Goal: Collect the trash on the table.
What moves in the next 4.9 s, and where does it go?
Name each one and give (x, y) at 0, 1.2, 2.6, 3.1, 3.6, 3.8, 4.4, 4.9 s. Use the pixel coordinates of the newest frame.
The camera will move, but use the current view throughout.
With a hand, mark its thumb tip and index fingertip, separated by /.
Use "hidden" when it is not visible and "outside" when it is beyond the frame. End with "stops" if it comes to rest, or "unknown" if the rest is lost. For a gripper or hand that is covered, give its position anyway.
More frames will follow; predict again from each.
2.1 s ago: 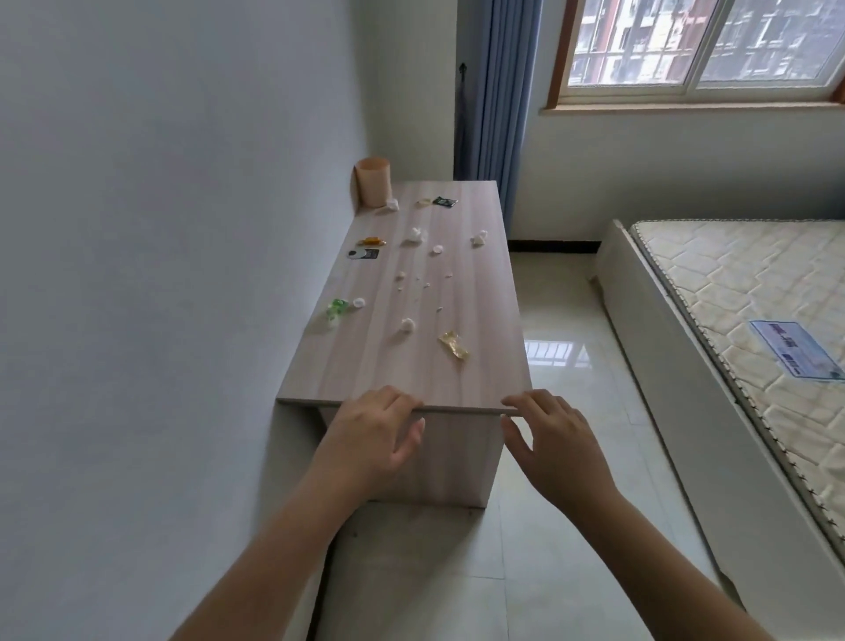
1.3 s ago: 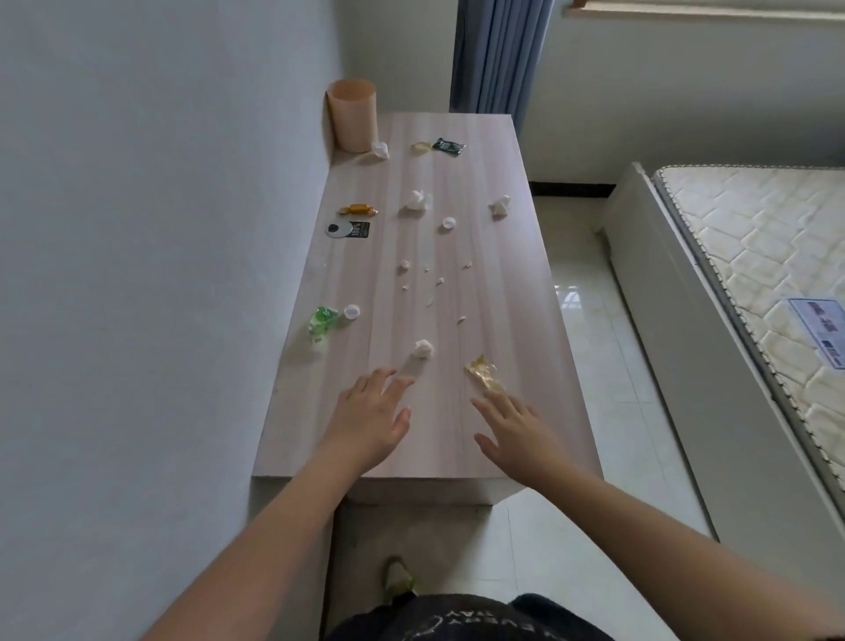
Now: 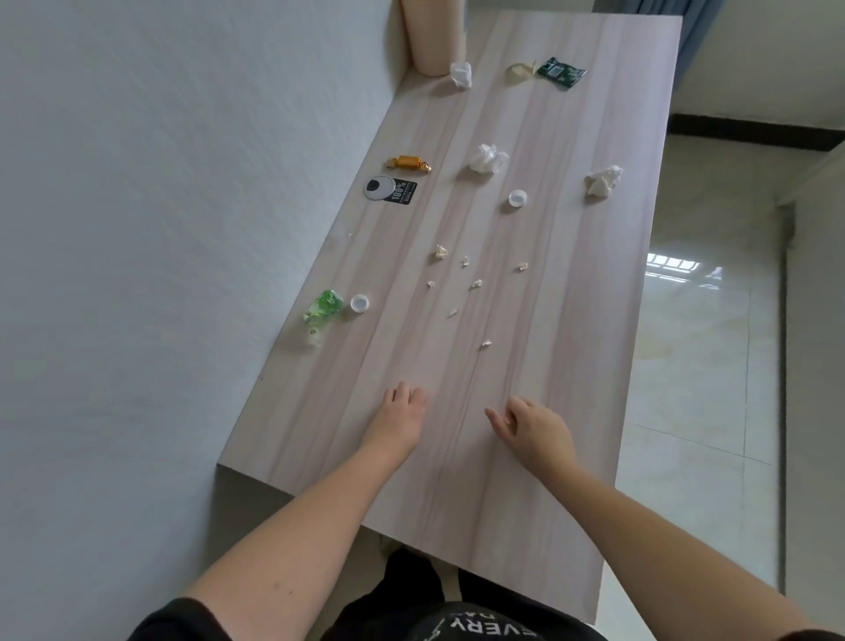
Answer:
light green crumpled wrapper: (323, 308) (326, 342) (423, 280) hidden hidden hidden hidden (390, 306)
white bottle cap: (359, 304) (361, 315) (534, 286) hidden hidden hidden hidden hidden
left hand: (415, 415)/(416, 405) (312, 348)/(321, 338) (429, 274)/(422, 273) (449, 242)/(437, 243) (445, 270)/(437, 267) (459, 263)/(458, 252) (422, 272)/(413, 277) (403, 302)/(403, 306)
right hand: (493, 412)/(519, 430) (357, 317)/(370, 310) (523, 281)/(526, 272) (518, 252)/(527, 265) (469, 296)/(474, 296) (481, 296)/(475, 286) (454, 303)/(459, 299) (483, 326)/(488, 332)

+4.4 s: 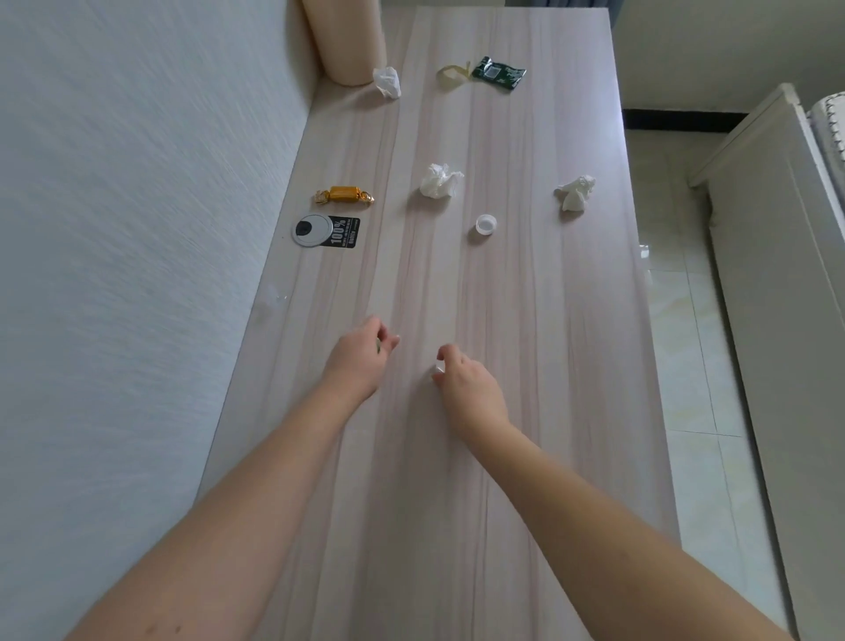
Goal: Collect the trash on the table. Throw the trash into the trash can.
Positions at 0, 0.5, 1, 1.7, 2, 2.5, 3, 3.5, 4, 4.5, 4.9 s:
light green crumpled wrapper: hidden (368, 403) (578, 545) outside hidden hidden hidden hidden hidden outside outside
left hand: (393, 337)/(382, 345) (385, 397)/(384, 402) (650, 551)/(585, 567) outside outside outside outside outside outside outside outside
right hand: (440, 368)/(444, 361) (489, 400)/(496, 406) outside outside outside outside outside outside outside outside outside

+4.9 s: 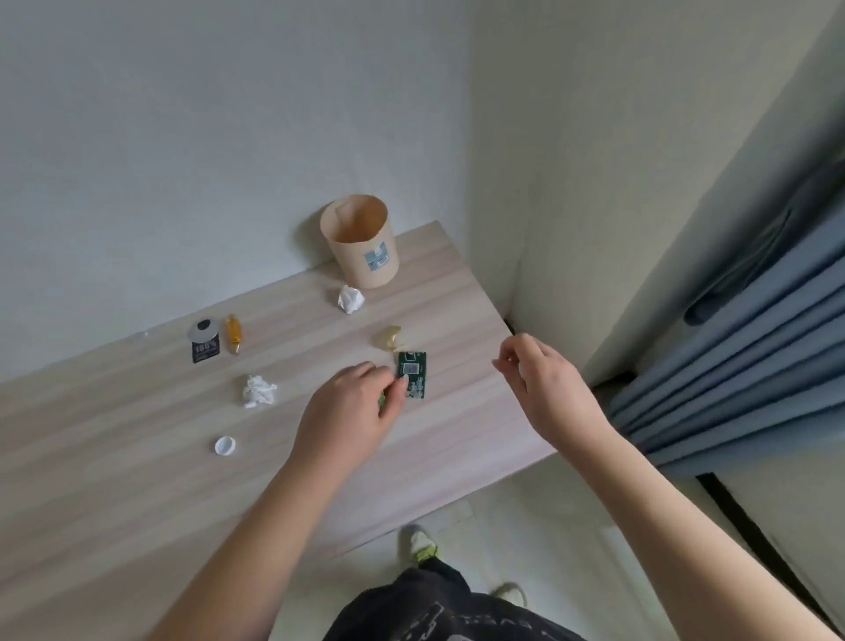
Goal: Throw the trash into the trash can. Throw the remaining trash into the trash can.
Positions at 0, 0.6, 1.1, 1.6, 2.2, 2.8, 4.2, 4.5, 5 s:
light green crumpled wrapper: (383, 398) (310, 290) (322, 244) (325, 228) (344, 235) (360, 242) (360, 242) hidden hidden
dark green packet: (412, 374) (412, 374) (412, 374) (412, 374) (412, 374) (412, 374) (421, 359) (412, 365) hidden
left hand: (399, 380)/(382, 401) (306, 263)/(295, 279) (320, 229)/(310, 236) (323, 210)/(317, 220) (348, 206)/(354, 202) (333, 216)/(337, 218) (325, 368)/(331, 370) (270, 424)/(265, 448) (244, 545)/(243, 530)
right hand: (500, 360)/(512, 360) (359, 231)/(366, 229) (346, 211)/(351, 219) (343, 214)/(344, 217) (377, 198)/(371, 200) (388, 294)/(383, 290) (430, 352)/(418, 356) (407, 369)/(414, 380) (366, 452)/(368, 454)

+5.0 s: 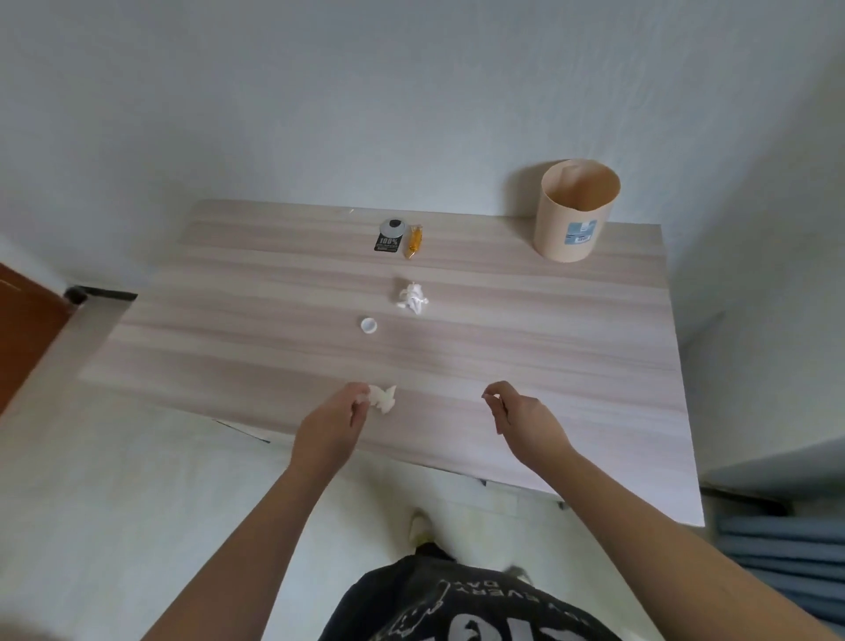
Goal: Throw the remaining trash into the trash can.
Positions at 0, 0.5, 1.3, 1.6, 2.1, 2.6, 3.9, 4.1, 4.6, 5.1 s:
white bottle cap: (368, 325) (368, 325) (368, 325) (371, 324) (358, 277) (348, 237) (365, 277) (385, 297) (477, 415) (511, 358)
orange candy wrapper: (415, 241) (415, 241) (415, 241) (415, 241) (415, 241) (415, 241) (444, 296) (476, 338) (590, 494) (628, 412)
left hand: (363, 403)/(367, 392) (373, 407)/(388, 373) (347, 338)/(362, 326) (368, 319)/(365, 310) (366, 320)/(362, 317) (344, 232)/(349, 224) (358, 270)/(361, 269) (383, 293)/(382, 291) (484, 417)/(476, 415) (518, 357)/(512, 358)
right hand: (491, 394)/(488, 397) (432, 381)/(428, 388) (414, 316)/(411, 316) (403, 279)/(408, 265) (403, 296)/(417, 302) (409, 222)/(417, 221) (431, 287)/(440, 291) (463, 329)/(472, 330) (568, 489)/(582, 486) (608, 405)/(629, 402)

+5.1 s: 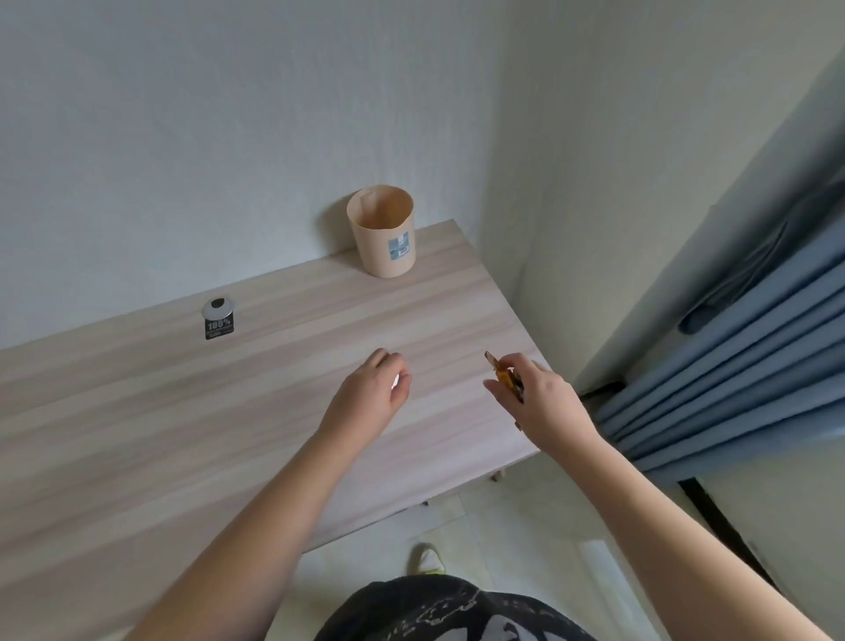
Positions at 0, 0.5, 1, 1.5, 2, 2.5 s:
white bottle cap: (396, 381) (414, 304) hidden hidden hidden hidden
orange candy wrapper: (504, 375) (493, 283) (434, 203) (367, 197) (383, 208) (399, 219)
left hand: (402, 376)/(397, 380) (413, 306)/(413, 305) (396, 224)/(392, 229) (347, 204)/(344, 207) (345, 207)/(342, 212) (387, 194)/(384, 203)
right hand: (489, 378)/(501, 367) (498, 292)/(509, 284) (437, 205)/(442, 200) (366, 194)/(368, 192) (366, 214)/(371, 206) (426, 205)/(422, 196)

